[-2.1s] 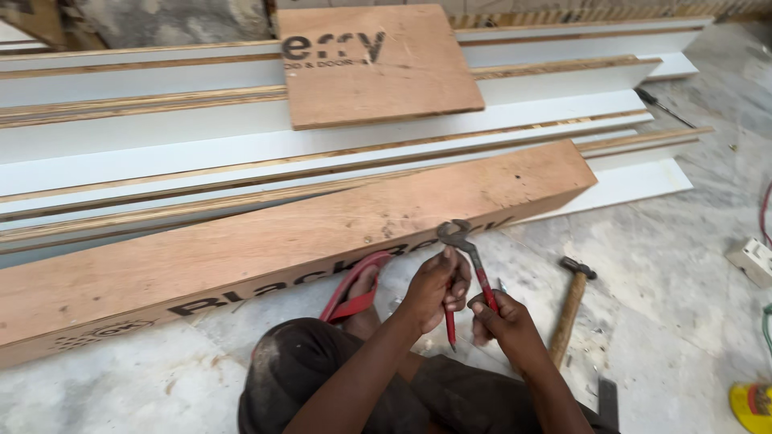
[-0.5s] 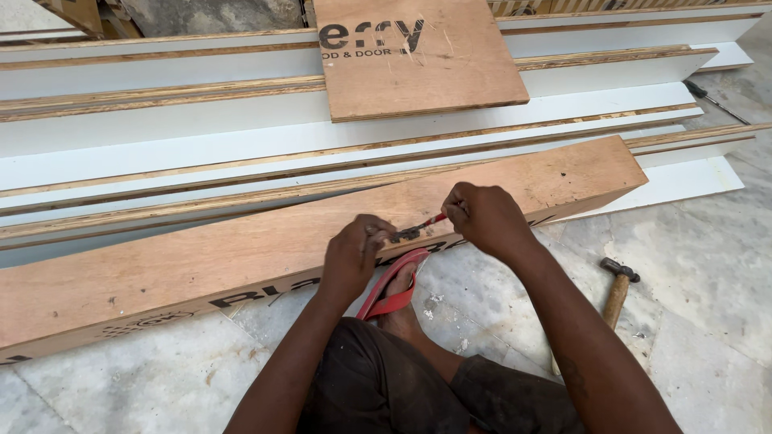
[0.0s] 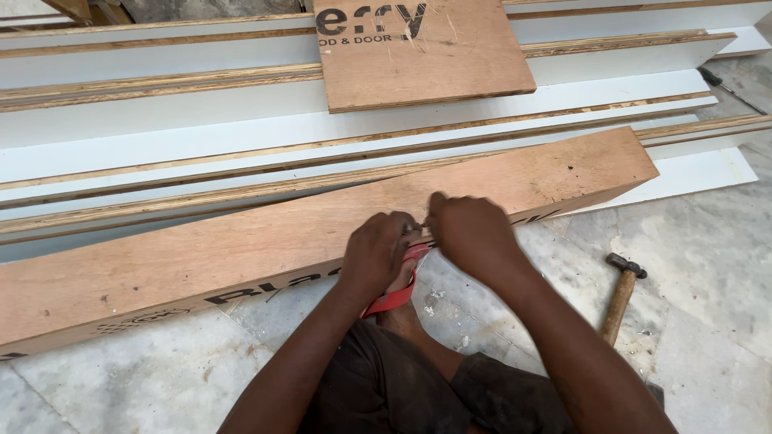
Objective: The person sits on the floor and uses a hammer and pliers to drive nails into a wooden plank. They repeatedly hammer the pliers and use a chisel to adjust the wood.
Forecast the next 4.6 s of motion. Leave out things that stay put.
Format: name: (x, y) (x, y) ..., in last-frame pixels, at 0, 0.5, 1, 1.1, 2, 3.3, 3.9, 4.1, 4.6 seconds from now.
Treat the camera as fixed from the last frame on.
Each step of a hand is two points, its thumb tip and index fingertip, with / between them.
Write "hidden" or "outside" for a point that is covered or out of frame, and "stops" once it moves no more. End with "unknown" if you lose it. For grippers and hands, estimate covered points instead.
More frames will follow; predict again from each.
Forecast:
red-handled pincers: (416, 225) (427, 227) (480, 285) (472, 301) (450, 325) stops
left hand: (410, 237)/(410, 226) (395, 222)/(396, 219) (477, 366)/(471, 309) (469, 343)/(466, 311) (457, 346)/(459, 328) (490, 356)/(496, 349) (462, 433)/(474, 419) (473, 429)/(483, 417) (517, 353)/(540, 346)
right hand: (431, 220)/(443, 220) (474, 213)/(478, 218) (524, 306)/(521, 295) (501, 332)/(499, 315) (612, 330)/(618, 333) outside outside (592, 411)/(591, 413) (592, 387)/(593, 393)

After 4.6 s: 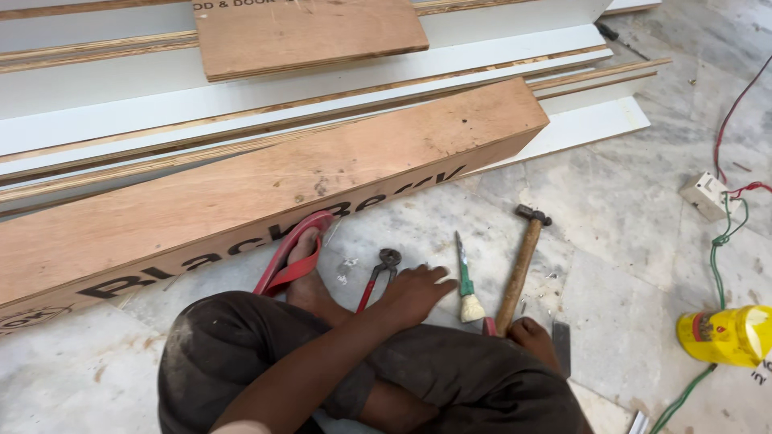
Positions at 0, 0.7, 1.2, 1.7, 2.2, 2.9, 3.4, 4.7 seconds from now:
wooden-handled hammer: (520, 269) (531, 275) (564, 227) (441, 212) (312, 227) (264, 262) (218, 258) (204, 274)
green chisel with a white cap: (466, 282) (378, 197) (169, 216) (192, 231) (191, 233) (221, 222) (227, 208) (205, 229)
left hand: (429, 299)/(450, 289) (394, 198)/(381, 167) (198, 214)/(185, 195) (227, 231)/(226, 208) (232, 233)/(228, 209) (256, 219)/(253, 201) (260, 219)/(259, 204) (239, 227)/(238, 214)
right hand: (507, 325)/(510, 331) (519, 315)/(512, 312) (520, 294)/(517, 282) (407, 286)/(418, 264) (320, 320)/(342, 283) (320, 330)/(313, 268) (291, 320)/(266, 249) (279, 318)/(241, 256)

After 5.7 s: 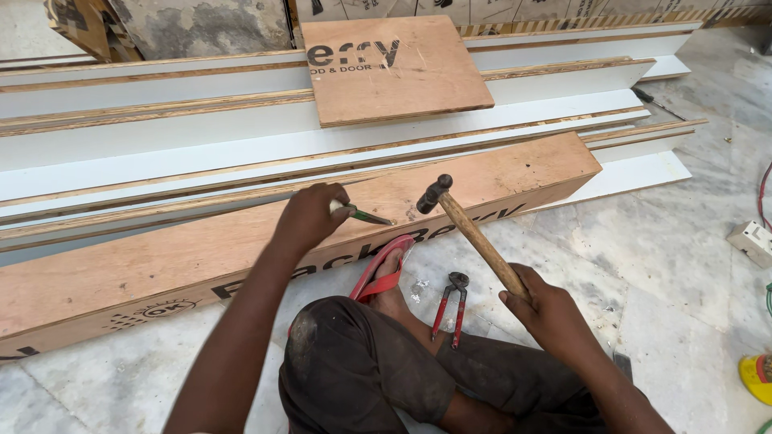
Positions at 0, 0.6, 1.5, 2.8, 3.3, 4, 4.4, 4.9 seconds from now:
wooden-handled hammer: (481, 246) (480, 252) (481, 278) (367, 247) (364, 240) (498, 311) (515, 329) (498, 323)
green chisel with a white cap: (358, 215) (352, 217) (356, 221) (352, 225) (323, 240) (342, 233) (342, 235) (358, 234)
left hand: (352, 212)/(344, 203) (338, 219)/(336, 210) (339, 238)/(344, 221) (354, 236)/(344, 227) (352, 235)/(343, 225) (342, 229)/(330, 225) (327, 232)/(303, 232) (352, 244)/(342, 235)
right hand: (502, 296)/(509, 269) (493, 294)/(500, 276) (484, 311)/(493, 297) (414, 285)/(397, 236) (408, 273)/(390, 230) (496, 349)/(504, 328) (509, 342)/(506, 340) (492, 329)/(489, 330)

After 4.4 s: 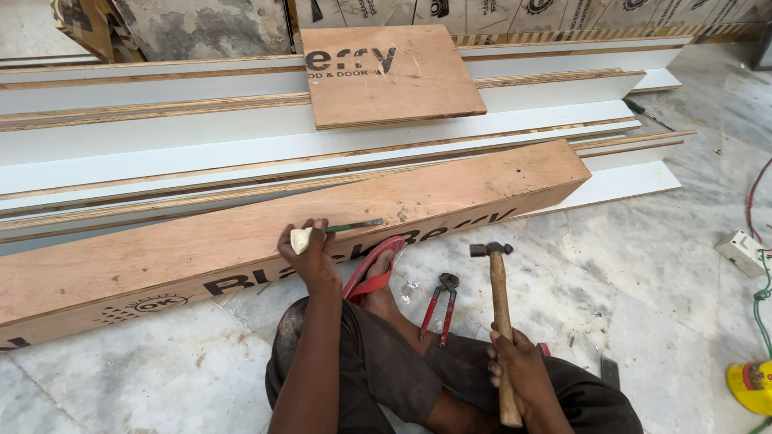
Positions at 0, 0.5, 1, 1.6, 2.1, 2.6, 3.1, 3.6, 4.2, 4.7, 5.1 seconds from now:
red-handled pincers: (442, 304) (442, 304) (442, 304) (442, 304) (442, 304) (448, 315) (399, 220) (382, 213) (382, 209) (388, 209) (394, 203)
wooden-handled hammer: (502, 323) (486, 318) (486, 312) (542, 297) (562, 307) stops
green chisel with a white cap: (332, 230) (345, 229) (336, 232) (422, 257) (503, 301) (472, 300) stops
left hand: (317, 227)/(293, 227) (340, 238)/(331, 229) (327, 244)/(320, 234) (408, 264)/(408, 256) (502, 336)/(494, 305) (444, 306)/(446, 294) (379, 210)/(392, 203) (350, 183)/(367, 201) (376, 197)/(370, 201) (379, 200)/(371, 206) (389, 194)/(398, 184)
right hand: (493, 334)/(491, 333) (478, 322)/(476, 323) (478, 320)/(476, 321) (544, 299)/(543, 306) (492, 300)/(492, 315) (455, 330)/(448, 298) (415, 281)/(401, 269) (411, 199)/(411, 197) (389, 200)/(387, 197) (397, 199)/(397, 198) (397, 201)/(399, 198)

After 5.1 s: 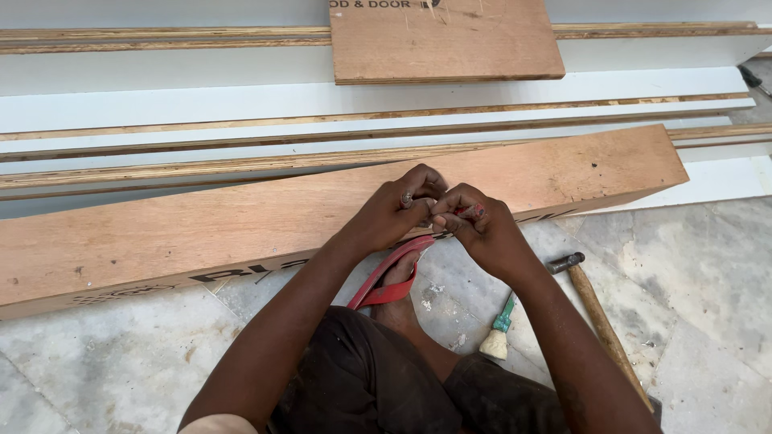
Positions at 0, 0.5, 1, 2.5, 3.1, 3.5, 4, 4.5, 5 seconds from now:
left hand: (428, 206)/(442, 192) (429, 212)/(457, 191) (434, 216)/(458, 196) (419, 201)/(442, 188) (436, 221)/(447, 222) (417, 222)/(448, 209) (424, 230)/(433, 233) (438, 228)/(445, 221) (426, 203)/(445, 185)
right hand: (439, 219)/(441, 214) (447, 209)/(454, 208) (439, 215)/(443, 209) (470, 161)/(432, 168) (479, 174)/(443, 171) (484, 182)/(450, 183) (460, 188)/(427, 181) (458, 201)/(416, 205) (468, 175)/(438, 176)

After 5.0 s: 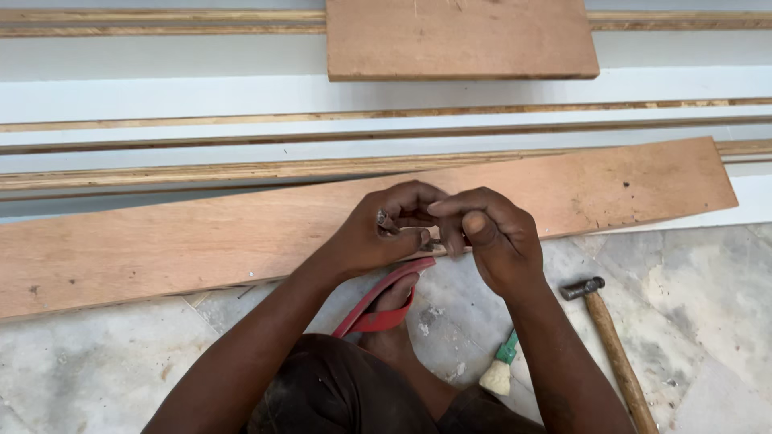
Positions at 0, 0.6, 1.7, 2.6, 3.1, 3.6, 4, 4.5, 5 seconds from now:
red-handled pincers: (422, 235) (424, 250) (447, 257) (465, 337) (456, 340) stops
wooden-handled hammer: (616, 356) (616, 356) (616, 356) (618, 346) (593, 351) (595, 359) (597, 359) (610, 358) (640, 360)
green chisel with a white cap: (508, 350) (508, 350) (508, 350) (508, 350) (508, 350) (508, 350) (518, 347) (548, 224) (490, 214)
left hand: (423, 235)/(447, 213) (405, 247)/(443, 236) (435, 249)/(468, 226) (450, 384)/(486, 370) (500, 369)/(510, 364) (489, 364)/(491, 359) (508, 376)/(525, 376) (580, 276)/(570, 205) (530, 261)/(515, 210)
right hand: (473, 217)/(438, 208) (479, 250)/(458, 242) (478, 244)/(462, 216) (590, 342)/(615, 325) (581, 354)/(595, 345) (583, 353)/(595, 344) (580, 349)/(593, 348) (585, 344)/(588, 348) (616, 337)/(620, 338)

